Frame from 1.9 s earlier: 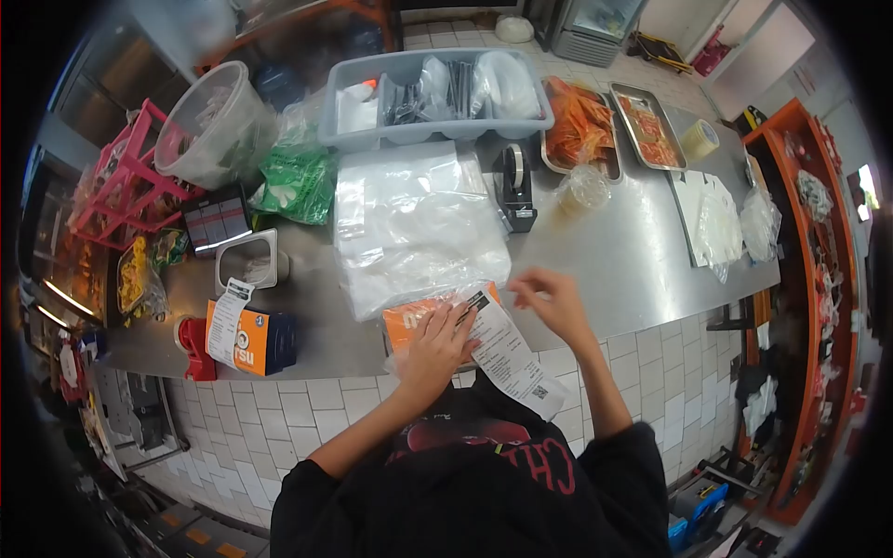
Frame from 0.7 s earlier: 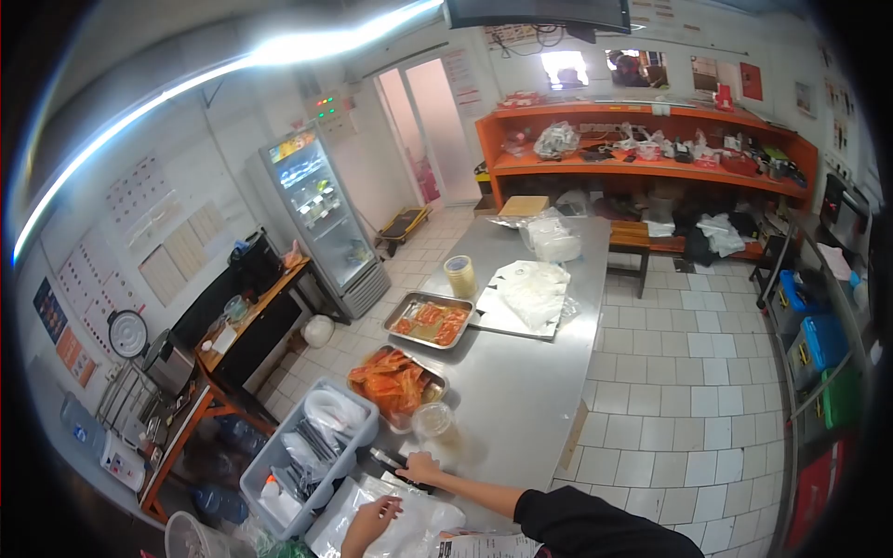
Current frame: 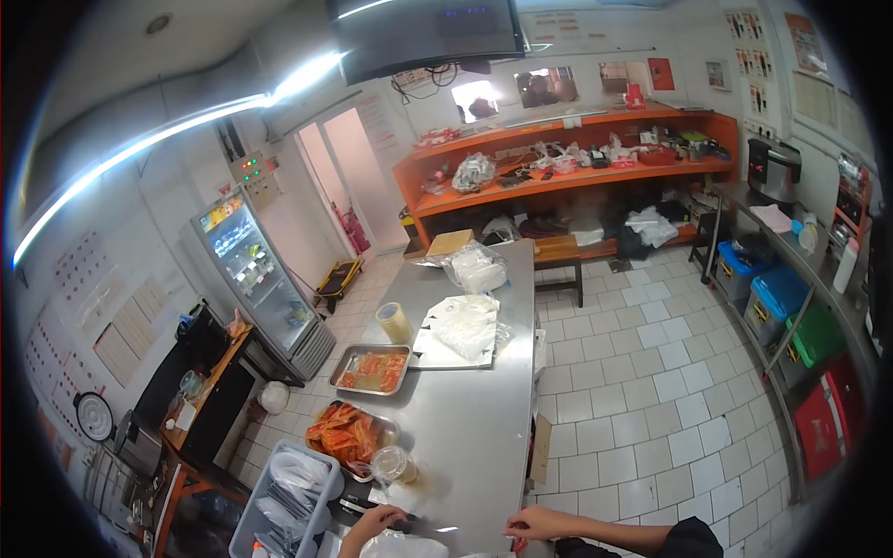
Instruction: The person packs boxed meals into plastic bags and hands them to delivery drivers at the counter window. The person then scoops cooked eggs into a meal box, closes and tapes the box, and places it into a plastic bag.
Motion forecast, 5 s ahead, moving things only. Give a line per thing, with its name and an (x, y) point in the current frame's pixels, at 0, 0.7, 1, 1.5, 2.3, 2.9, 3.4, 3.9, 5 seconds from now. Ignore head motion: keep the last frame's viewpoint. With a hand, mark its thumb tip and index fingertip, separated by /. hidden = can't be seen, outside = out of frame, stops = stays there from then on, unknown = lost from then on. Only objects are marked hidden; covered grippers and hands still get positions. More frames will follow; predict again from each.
bagged orange and blue meal box with receipt: outside outside outside (518, 533) (637, 213) (571, 139) (535, 107) (536, 109) (549, 109)
left hand: (402, 520)/(404, 519) outside outside (509, 535)/(502, 547) (614, 203)/(610, 203) unknown
right hand: (504, 535)/(507, 534) outside outside (618, 462)/(613, 461) (636, 208)/(637, 210) unknown

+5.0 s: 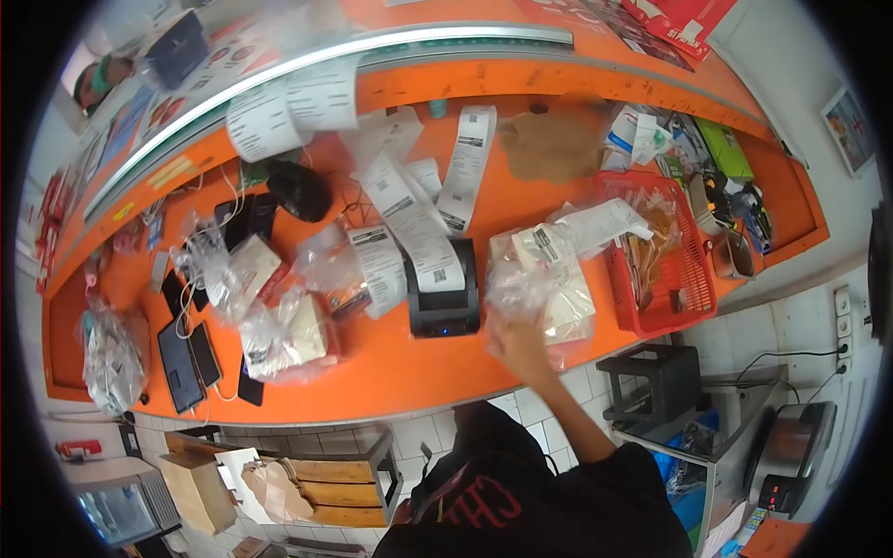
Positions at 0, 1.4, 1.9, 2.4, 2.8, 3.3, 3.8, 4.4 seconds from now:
bagged white and red meal box with receipt: (240, 275) (230, 281) (234, 272) (227, 273) (244, 258) (257, 268) (258, 270) (172, 161)
left hand: (406, 496)/(413, 497) (271, 416)/(285, 422) (272, 415)/(284, 423) (271, 415)/(286, 420) (273, 416)/(289, 420) (276, 414)/(290, 420) (277, 418)/(291, 423) (287, 412)/(289, 422)
right hand: (495, 329)/(502, 298) (225, 269)/(237, 257) (206, 253)/(218, 260) (234, 278)/(228, 259) (230, 301)/(226, 281) (246, 292)/(230, 280) (246, 290)/(233, 276) (182, 29)/(192, 14)

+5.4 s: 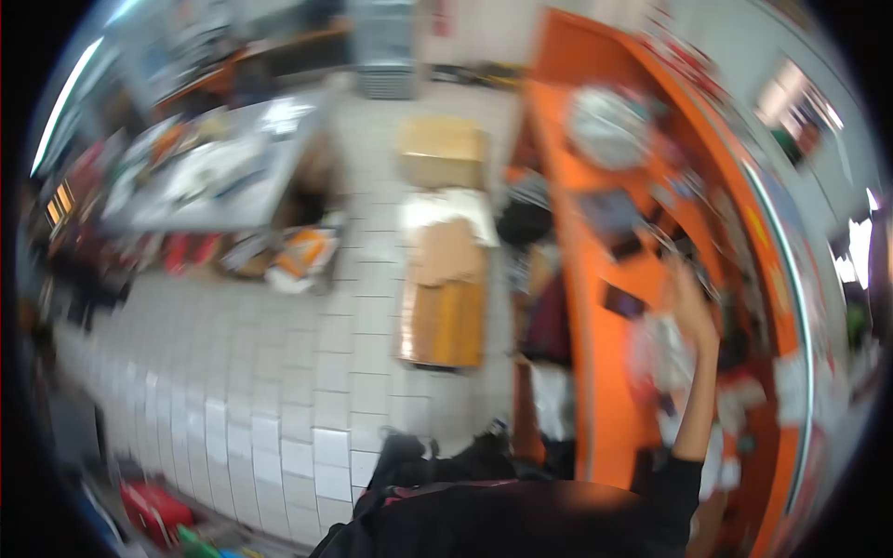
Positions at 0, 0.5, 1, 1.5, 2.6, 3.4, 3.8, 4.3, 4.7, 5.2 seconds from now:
clear plastic carrier bag: hidden hidden hidden hidden (105, 177) (93, 208) (76, 223) (74, 228) (85, 215) (79, 211)
left hand: (369, 493)/(376, 497) (208, 437)/(221, 442) unknown
right hand: (666, 297)/(667, 282) (322, 365)/(332, 358) unknown

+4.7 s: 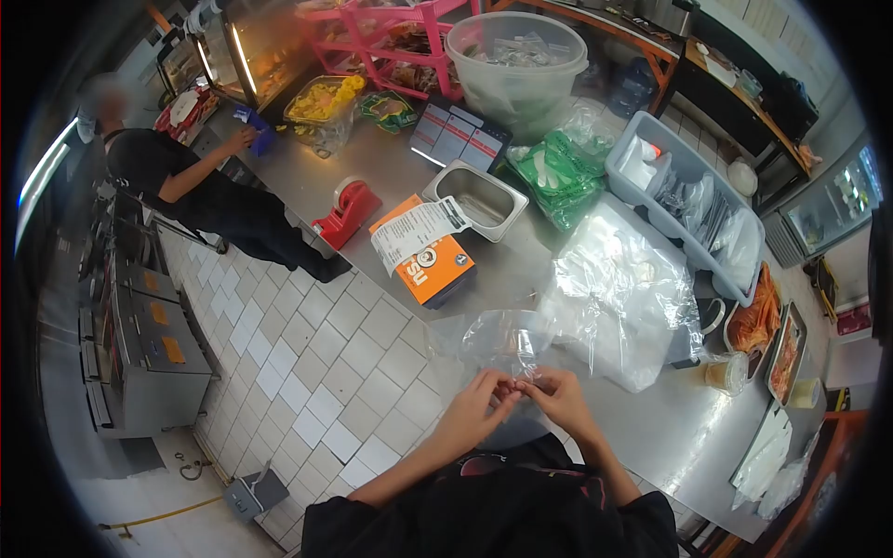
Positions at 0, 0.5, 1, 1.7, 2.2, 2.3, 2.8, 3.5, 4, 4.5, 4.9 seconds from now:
clear plastic carrier bag: (495, 360) (511, 392) (545, 360) (550, 436) (492, 369) (460, 380) (271, 420) (393, 504) (314, 482) (411, 374) (645, 432)
printed order receipt: (420, 230) (420, 230) (420, 230) (420, 230) (420, 230) (420, 230) (481, 244) (702, 413) (668, 389) stops
orange and blue Mang Katsu box: (424, 254) (424, 254) (424, 254) (424, 254) (424, 254) (424, 254) (424, 254) (424, 254) (420, 248) (484, 270) (752, 365)
left hand: (518, 395)/(511, 384) (525, 436)/(523, 419) (459, 364)/(461, 327) (448, 411)/(457, 392) (441, 392)/(442, 372) (399, 398)/(395, 385) (212, 399)/(195, 376) (344, 511)/(335, 476) (213, 458)/(200, 435) (458, 398)/(455, 386) (644, 396)/(639, 403)
right hand: (522, 383)/(519, 383) (531, 418)/(530, 415) (649, 348)/(645, 339) (642, 447)/(664, 450) (549, 361)/(560, 343) (530, 333)/(507, 293) (520, 260)/(513, 244) (725, 426)/(741, 431) (387, 256)/(413, 210) (466, 309)/(484, 225) (718, 431)/(806, 362)

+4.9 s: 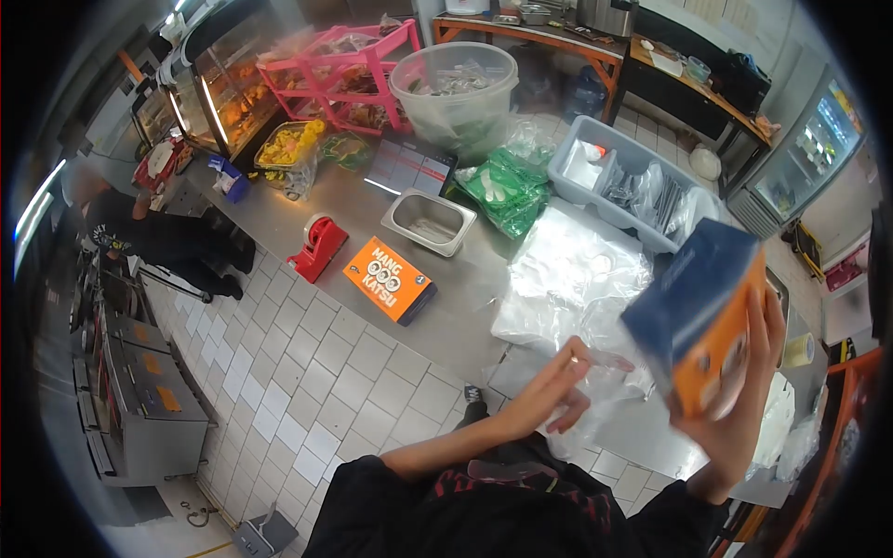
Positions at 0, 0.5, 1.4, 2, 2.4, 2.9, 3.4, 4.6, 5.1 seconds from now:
clear plastic carrier bag: (593, 398) (567, 403) (555, 385) (504, 398) (563, 372) (568, 396) (584, 388) (580, 364) (571, 358)
orange and blue Mang Katsu box: (700, 318) (576, 401) (565, 392) (565, 392) (565, 392) hidden hidden hidden hidden
orange and blue Mang Katsu box: (389, 279) (389, 279) (389, 279) (391, 277) (500, 364) (579, 399) (581, 381) stops
left hand: (583, 362)/(584, 371) (553, 407)/(557, 398) (495, 377)/(506, 381) (445, 367)/(448, 369) (475, 323)/(476, 320) (551, 369)/(560, 361) (562, 374)/(573, 358) (553, 340)/(559, 324) (531, 321)/(534, 311)
right hand: (669, 384)/(740, 290) (552, 433)/(540, 387) (556, 300)/(547, 292) (384, 308)/(371, 244) (519, 405)/(523, 345) (555, 424)/(561, 372) (642, 457)/(647, 437) (565, 165)/(572, 169) (601, 123)/(606, 125)

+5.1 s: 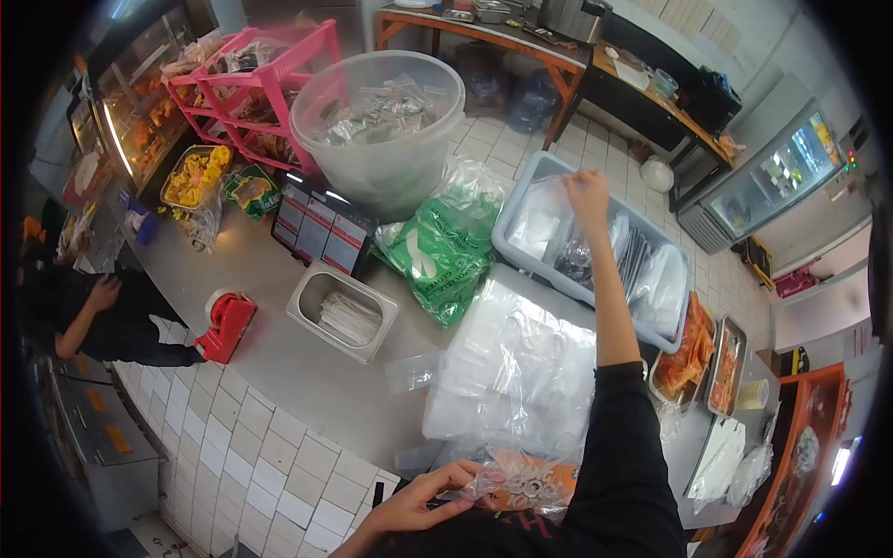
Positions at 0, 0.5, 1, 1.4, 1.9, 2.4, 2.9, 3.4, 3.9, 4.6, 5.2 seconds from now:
clear plastic carrier bag: (513, 481) (496, 477) (517, 489) (498, 490) (521, 489) stops
green packet of disposable gloves: (438, 251) (439, 253) (604, 184) (584, 485) (474, 404) (435, 408) (408, 383) stops
clear disposable plastic glove: hidden hidden (659, 365) (586, 453) (521, 508) (526, 527) (528, 538) outside (576, 541) (557, 543) outside
left hand: (468, 501)/(471, 492) (457, 503)/(463, 495) (469, 525)/(466, 511) outside/(505, 548) (525, 517)/(522, 494) (516, 464)/(521, 422) outside outside/(501, 553) outside/(488, 511) (538, 547)/(555, 533) outside
right hand: (570, 178)/(575, 180) (451, 198)/(459, 193) (607, 454)/(620, 423) (499, 530)/(499, 519) (515, 529)/(513, 521) (534, 550)/(541, 535) (505, 552)/(503, 539) outside outside/(645, 525) (541, 544)/(579, 510) (501, 550)/(498, 523)

